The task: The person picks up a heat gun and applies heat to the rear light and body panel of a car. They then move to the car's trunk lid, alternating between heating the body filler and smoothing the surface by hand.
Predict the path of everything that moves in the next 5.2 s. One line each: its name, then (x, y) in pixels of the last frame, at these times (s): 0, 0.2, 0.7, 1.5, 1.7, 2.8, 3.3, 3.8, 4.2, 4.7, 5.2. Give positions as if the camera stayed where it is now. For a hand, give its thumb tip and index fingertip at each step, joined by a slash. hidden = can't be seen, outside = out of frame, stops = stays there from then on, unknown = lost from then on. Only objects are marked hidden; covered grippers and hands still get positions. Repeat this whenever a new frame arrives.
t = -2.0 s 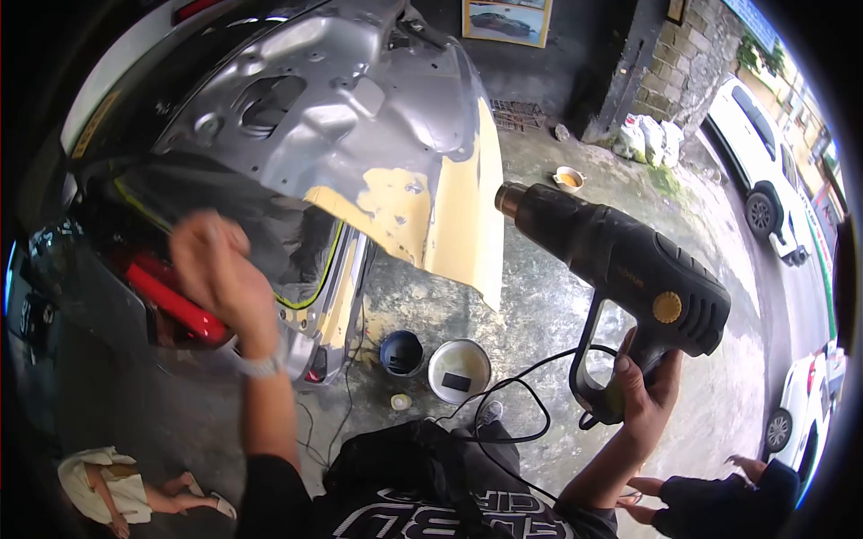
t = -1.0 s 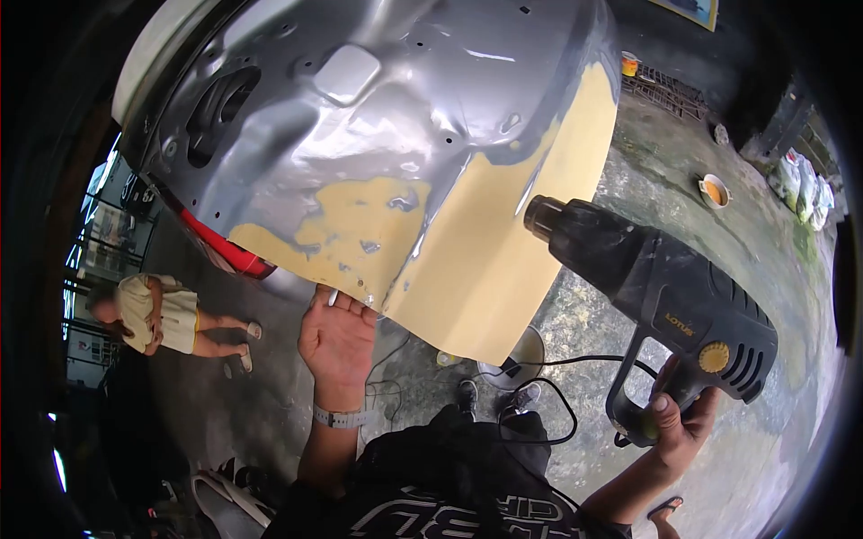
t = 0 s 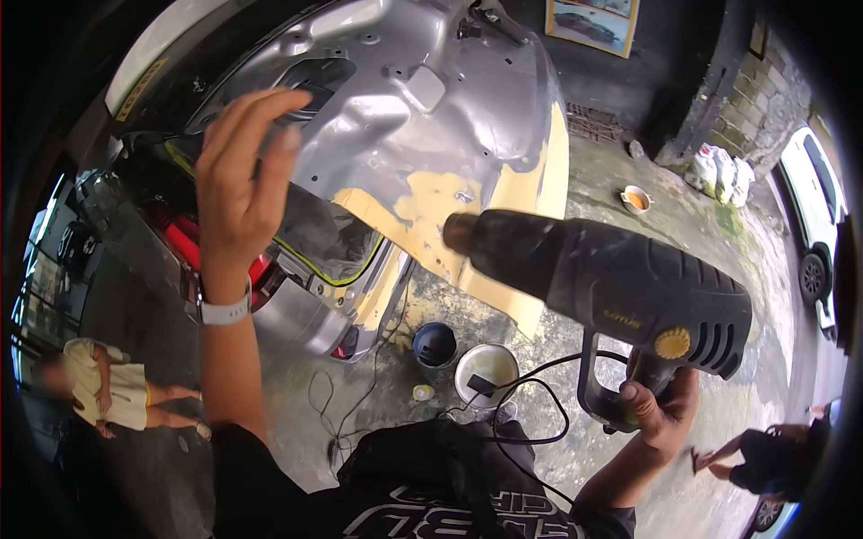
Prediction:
black heat gun: (618, 290) (608, 303) (616, 344) (617, 379) (608, 378) (637, 386) (654, 283) (642, 236) (639, 318) (639, 357) (707, 313)
left hand: (274, 122)/(283, 94) (342, 137)/(347, 104) (358, 190)/(365, 140) (334, 127)/(356, 86) (333, 115)/(354, 79) (365, 134)/(380, 93) (376, 147)/(383, 99) (380, 140)/(380, 97) (375, 142)/(381, 100) (379, 143)/(381, 97) (377, 137)/(403, 95)
right hand: (626, 382)/(665, 327) (603, 406)/(652, 351) (589, 427)/(637, 390) (566, 466)/(662, 385) (559, 471)/(650, 386) (610, 460)/(670, 391) (647, 358)/(681, 309) (643, 305)/(668, 268) (648, 396)/(672, 347) (647, 415)/(667, 384) (684, 364)/(717, 327)

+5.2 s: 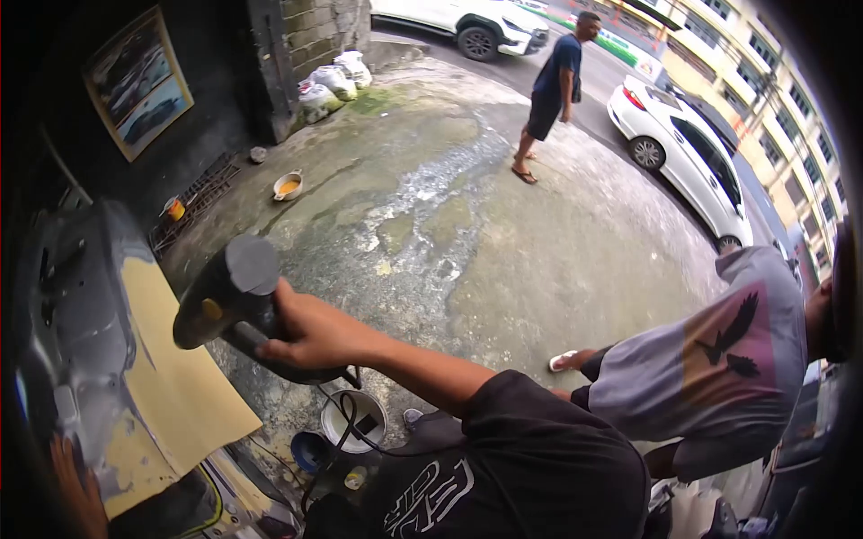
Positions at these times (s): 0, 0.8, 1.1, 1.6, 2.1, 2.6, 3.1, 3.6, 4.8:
black heat gun: (229, 299) (203, 419) (243, 399) (196, 430) (139, 360) (136, 412) (143, 429) (146, 432) (157, 503)
right hand: (267, 347)/(263, 277) (275, 461)/(244, 399) (309, 436)/(279, 369) (266, 463)/(221, 395) (185, 398)/(161, 336) (187, 442)/(163, 395) (207, 461)/(156, 388) (215, 478)/(159, 385) outside/(167, 469)

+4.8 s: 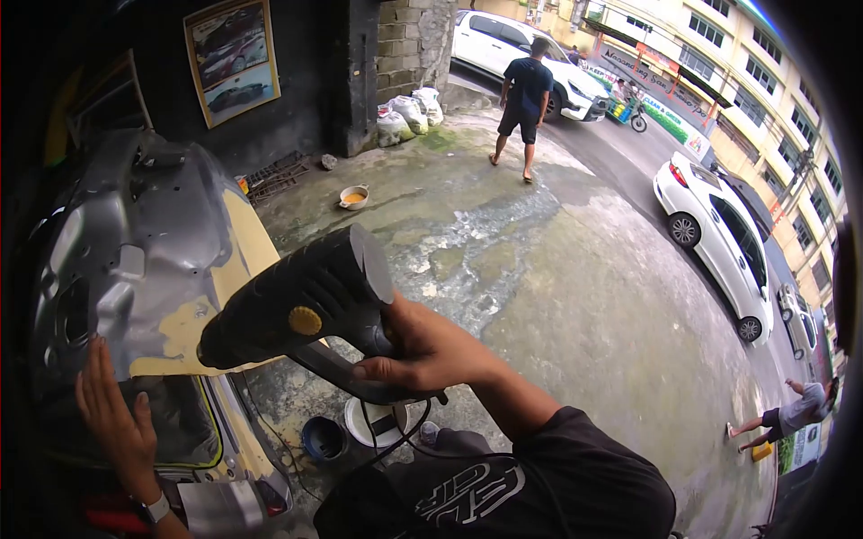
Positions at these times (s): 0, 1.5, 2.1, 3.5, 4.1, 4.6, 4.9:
black heat gun: (303, 307) (281, 291) (339, 299) (453, 283) (379, 222) (353, 209) (372, 243)
left hand: (136, 386)/(100, 341) (142, 391)/(109, 337) (217, 400)/(194, 351) (314, 385)/(306, 332) (326, 358)/(300, 318) (291, 304)/(263, 270) (276, 292)/(252, 269)
right hand: (358, 373)/(344, 276) (340, 348)/(333, 278) (388, 340)/(384, 289) (477, 328)/(476, 279) (406, 263)/(411, 230) (377, 241)/(381, 222) (406, 269)/(404, 246)

